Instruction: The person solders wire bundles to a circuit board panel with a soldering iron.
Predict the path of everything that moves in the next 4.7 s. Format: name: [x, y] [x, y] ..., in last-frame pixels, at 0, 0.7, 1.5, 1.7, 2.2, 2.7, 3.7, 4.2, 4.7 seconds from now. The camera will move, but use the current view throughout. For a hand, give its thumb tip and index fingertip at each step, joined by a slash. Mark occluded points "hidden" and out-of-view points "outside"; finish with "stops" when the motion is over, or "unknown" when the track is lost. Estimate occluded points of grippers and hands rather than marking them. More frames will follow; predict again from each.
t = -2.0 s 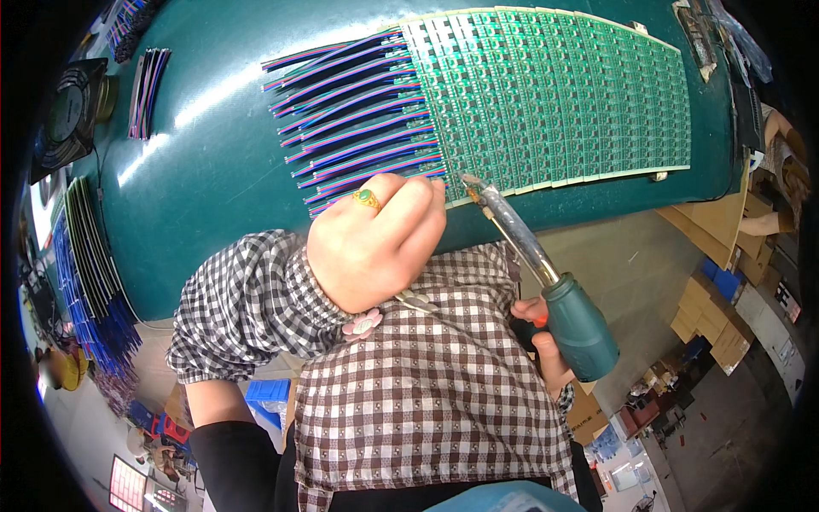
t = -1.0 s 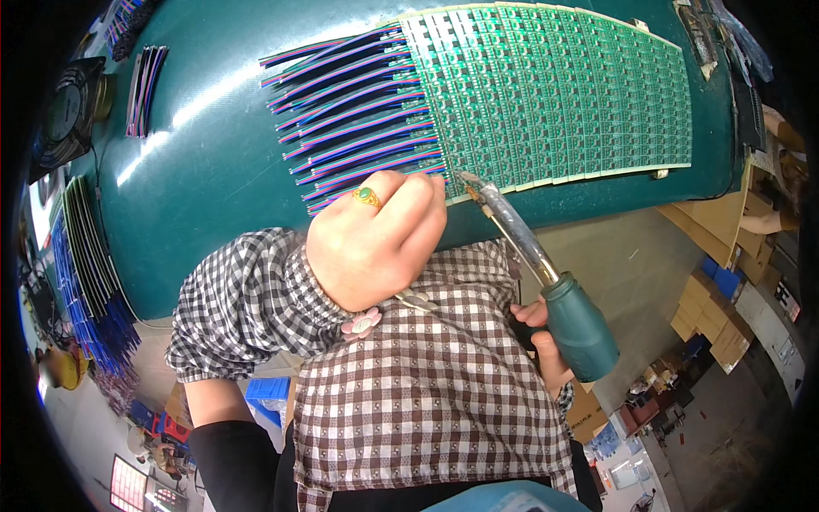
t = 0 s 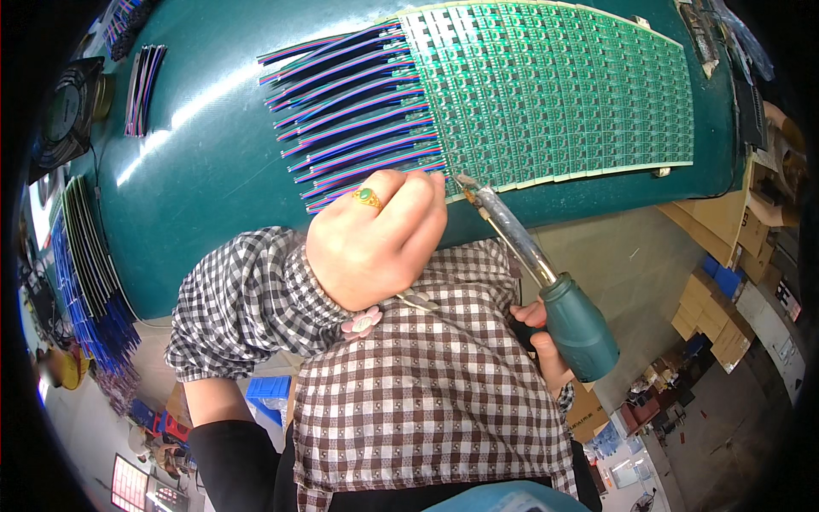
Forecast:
green soldering gun: [562, 294] [564, 295] [565, 295] [566, 295] [562, 294] [561, 293] [562, 294] [595, 278] [647, 251]
multicolored ribbon wire: [333, 202] [333, 203] [334, 202] [334, 202] hidden hidden hidden [337, 191] [349, 235]
left hand: [412, 222]/[435, 177] [413, 223]/[436, 179] [413, 224]/[436, 180] [413, 223]/[435, 179] [419, 212]/[436, 182] [411, 216]/[438, 180] [417, 217]/[438, 182] [403, 222]/[435, 180] outside
right hand: [513, 346]/[546, 298] [512, 343]/[544, 295] [517, 343]/[546, 296] [516, 343]/[546, 291] [515, 342]/[543, 294] [512, 341]/[542, 295] [511, 339]/[543, 294] [571, 330]/[562, 277] [638, 303]/[609, 247]

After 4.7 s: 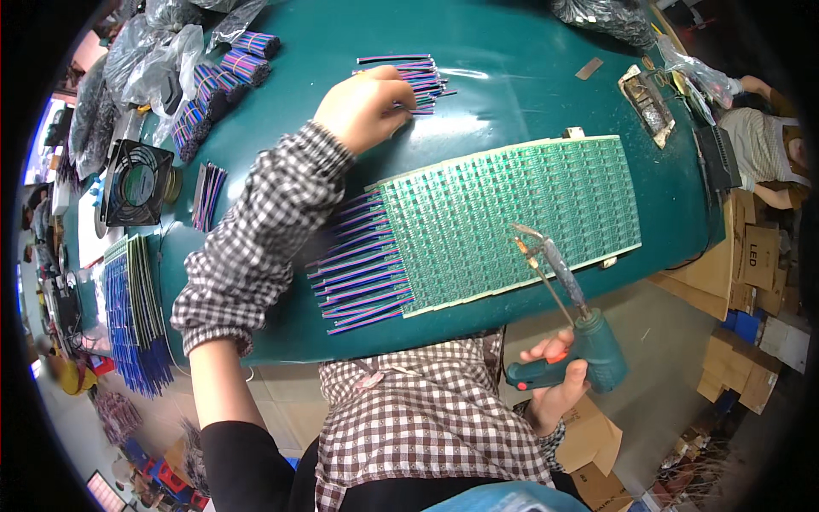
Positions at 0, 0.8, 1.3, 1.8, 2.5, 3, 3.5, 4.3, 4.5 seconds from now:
green soldering gun: [590, 325] [586, 331] [586, 344] [566, 351] [528, 371] stops
multicolored ribbon wire: [404, 113] [426, 111] hidden hidden hidden hidden hidden hidden hidden
left hand: [402, 117]/[405, 110] [421, 111]/[416, 101] [391, 117]/[410, 104] [409, 321]/[428, 291] [416, 319]/[432, 294] unknown
right hand: [582, 365]/[561, 328] [579, 367]/[557, 331] [572, 382]/[558, 346] [550, 390]/[541, 353] [490, 407]/[514, 372] [486, 405]/[507, 378] [490, 409]/[517, 373] stops

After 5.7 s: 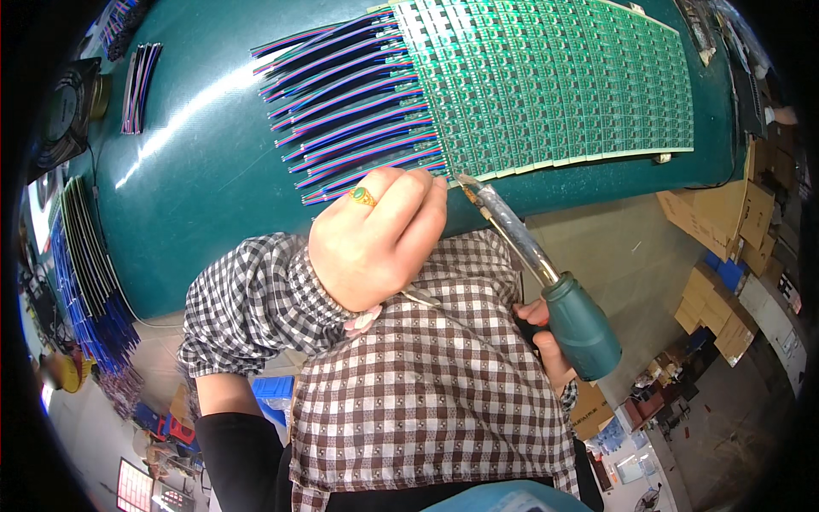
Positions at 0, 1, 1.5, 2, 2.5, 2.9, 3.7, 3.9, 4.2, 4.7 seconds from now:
green soldering gun: [564, 293] [567, 295] [562, 295] [560, 295] [566, 298] [620, 255] [701, 229] [700, 229] [699, 226] [705, 222]
multicolored ribbon wire: hidden [317, 216] [314, 218] [313, 219] [312, 219] [310, 221] [343, 283] stops
right hand: [513, 343]/[547, 294] [520, 350]/[558, 295] [511, 349]/[550, 294] [510, 345]/[549, 293] [519, 346]/[554, 292] [608, 311]/[579, 253] [700, 289]/[663, 225] [702, 289]/[662, 224] [699, 290]/[656, 223] [707, 293]/[661, 223]

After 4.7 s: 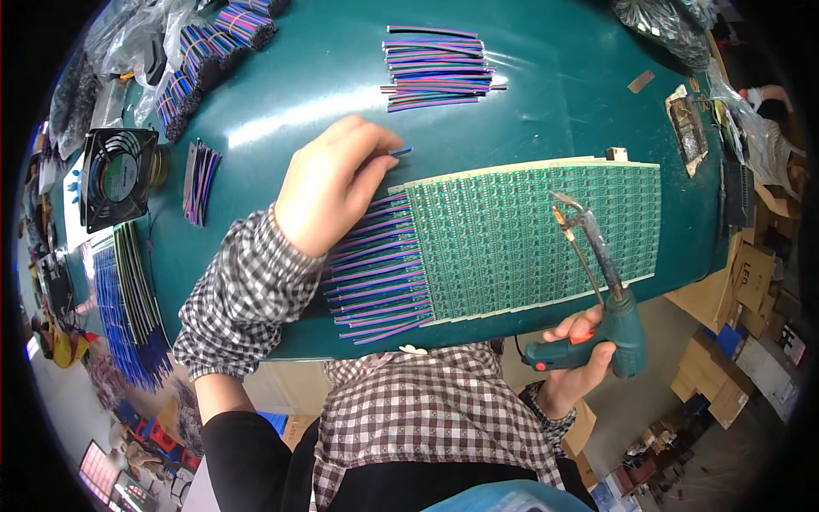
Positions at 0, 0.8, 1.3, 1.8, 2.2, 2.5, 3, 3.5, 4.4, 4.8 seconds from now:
green soldering gun: [619, 305] [583, 306] [554, 301] [547, 297] stops
multicolored ribbon wire: [394, 152] hidden hidden hidden [434, 199] [435, 200] [437, 201] [437, 200] hidden hidden
left hand: [385, 163]/[388, 149] [411, 228]/[423, 200] [412, 230]/[422, 204] [409, 232]/[426, 199] [411, 230]/[423, 204] [409, 233]/[427, 201] [411, 235]/[428, 201] [413, 231]/[425, 203] [423, 223]/[422, 218] [419, 227]/[423, 218]
right hand: [613, 350]/[590, 307] [564, 346]/[557, 303] [529, 339]/[529, 313] [500, 344]/[532, 301] [497, 344]/[528, 300] [494, 344]/[526, 301] [502, 342]/[531, 298] [502, 344]/[529, 304] stops

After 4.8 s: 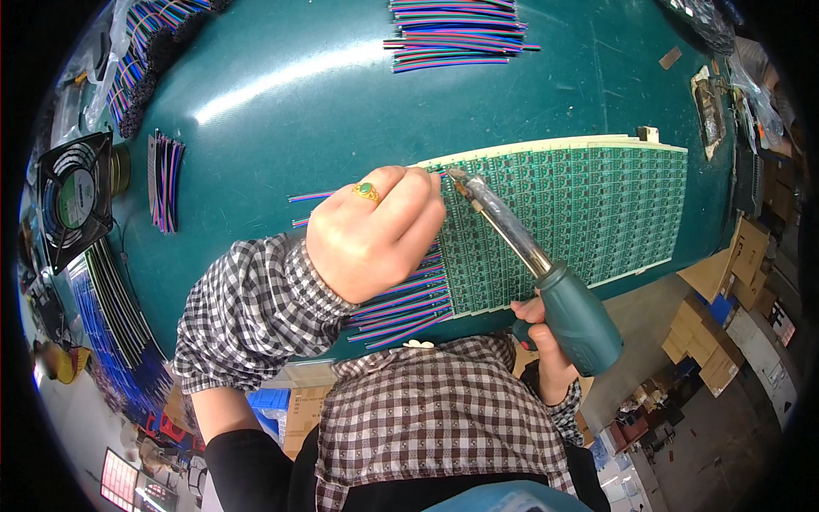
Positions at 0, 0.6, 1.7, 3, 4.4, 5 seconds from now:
multicolored ribbon wire: hidden hidden hidden hidden [440, 173] [306, 198]
left hand: [418, 207]/[423, 198] [411, 218]/[432, 181] [406, 187]/[429, 175] [406, 196]/[430, 179] [403, 201]/[430, 178] [404, 203]/[431, 178]

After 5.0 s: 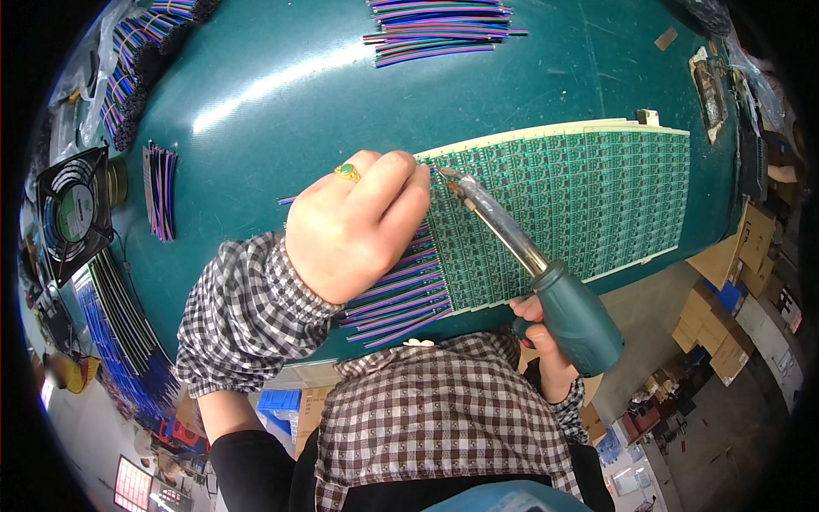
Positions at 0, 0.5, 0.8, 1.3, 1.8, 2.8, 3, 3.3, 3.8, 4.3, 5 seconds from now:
green soldering gun: [554, 282] [561, 283] [568, 281] [610, 283] [613, 281] [614, 274] [612, 278] [604, 290] [574, 290] [560, 284] [560, 282]
multicolored ribbon wire: [294, 200] [295, 199] [291, 198] [341, 187] stops
multicolored ribbon wire: hidden hidden hidden [420, 65] [427, 84] [432, 166] [428, 171] hidden hidden hidden hidden
multicolored ribbon wire: hidden hidden hidden [414, 55] [426, 68] [399, 85] stops
multicolored ribbon wire: hidden hidden hidden [415, 45] [411, 53] [402, 71] stops
left hand: [395, 200]/[420, 173] [395, 199]/[419, 171] [394, 196]/[418, 171] [380, 78]/[380, 68] [409, 88]/[404, 74] [393, 198]/[423, 167] [406, 218]/[424, 176] [404, 221]/[427, 177] [412, 217]/[423, 187] [410, 219]/[423, 191] [403, 217]/[426, 184]
right hand: [504, 336]/[533, 291] [510, 338]/[541, 288] [533, 331]/[544, 289] [594, 328]/[581, 286] [598, 326]/[587, 279] [597, 324]/[590, 274] [594, 331]/[582, 283] [583, 337]/[573, 287] [547, 333]/[544, 300] [509, 334]/[540, 286] [507, 331]/[540, 284]

